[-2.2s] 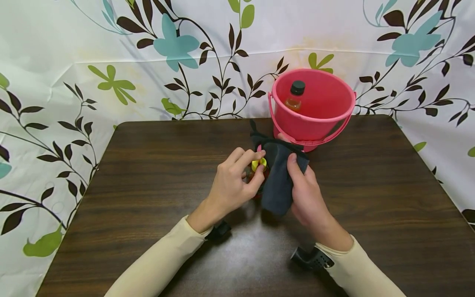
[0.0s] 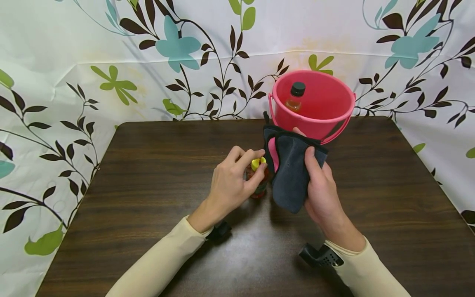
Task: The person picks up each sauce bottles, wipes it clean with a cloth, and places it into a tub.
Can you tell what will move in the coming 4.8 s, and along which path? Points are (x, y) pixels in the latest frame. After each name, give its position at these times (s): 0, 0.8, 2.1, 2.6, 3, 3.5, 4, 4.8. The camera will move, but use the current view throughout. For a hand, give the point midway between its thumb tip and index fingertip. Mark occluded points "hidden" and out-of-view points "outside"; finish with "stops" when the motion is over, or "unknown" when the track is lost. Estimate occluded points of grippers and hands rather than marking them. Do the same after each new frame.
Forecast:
dark gray and pink cloth: (291, 167) (271, 177) (269, 192) (270, 194) (269, 195) (271, 188) (280, 175) (290, 168)
right hand: (294, 139) (264, 149) (261, 174) (260, 172) (260, 173) (264, 159) (278, 149) (293, 141)

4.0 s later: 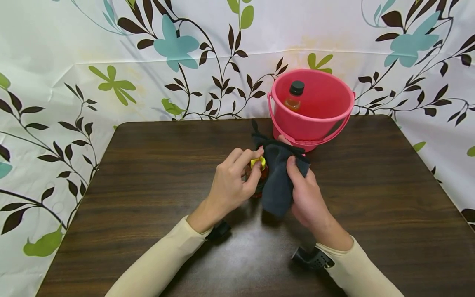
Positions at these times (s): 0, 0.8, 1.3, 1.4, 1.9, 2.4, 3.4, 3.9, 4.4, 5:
dark gray and pink cloth: (279, 175) (289, 167) (289, 167) (288, 167) (285, 169) (282, 170) (264, 186) (265, 188) stops
right hand: (277, 149) (292, 140) (291, 140) (291, 141) (287, 142) (281, 144) (254, 168) (255, 172) (259, 173) (258, 168)

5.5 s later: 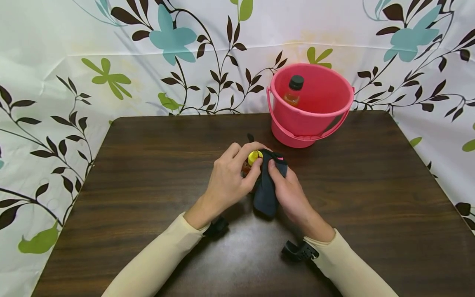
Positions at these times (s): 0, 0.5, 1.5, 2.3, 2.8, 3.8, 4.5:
dark gray and pink cloth: (266, 182) (271, 172) (285, 150) (284, 152) (280, 157) (264, 182) (267, 188)
right hand: (258, 160) (264, 149) (286, 132) (285, 133) (275, 132) (255, 166) (259, 170)

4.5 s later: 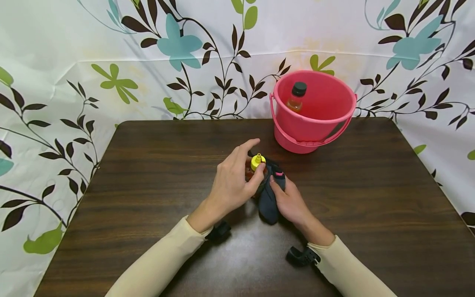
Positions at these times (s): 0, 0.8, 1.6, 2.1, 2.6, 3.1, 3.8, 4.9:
dark gray and pink cloth: (269, 193) (268, 189) (271, 178) (276, 172) (284, 165) (283, 168) (278, 174) (268, 178)
left hand: (253, 154) (254, 155) (252, 155) (251, 155) (253, 157) (254, 161) (255, 160) (250, 164)
right hand: (261, 175) (261, 167) (266, 150) (275, 147) (288, 141) (283, 145) (276, 149) (257, 151)

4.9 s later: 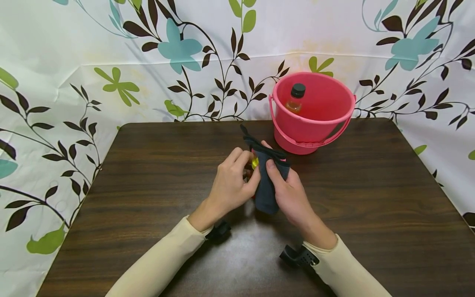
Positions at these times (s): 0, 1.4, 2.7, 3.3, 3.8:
dark gray and pink cloth: (267, 179) (268, 192) (275, 175) (282, 162) (283, 165)
right hand: (257, 152) (263, 174) (269, 146) (280, 134) (281, 138)

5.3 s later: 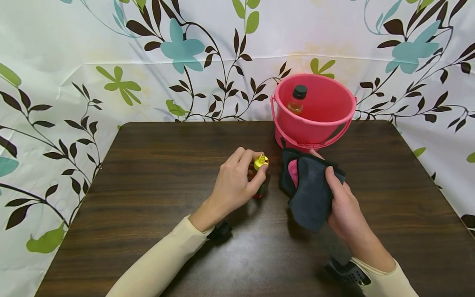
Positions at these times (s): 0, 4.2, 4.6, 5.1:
dark gray and pink cloth: (310, 188) (385, 206) (382, 202) (381, 202)
right hand: (312, 159) (386, 182) (357, 190) (350, 191)

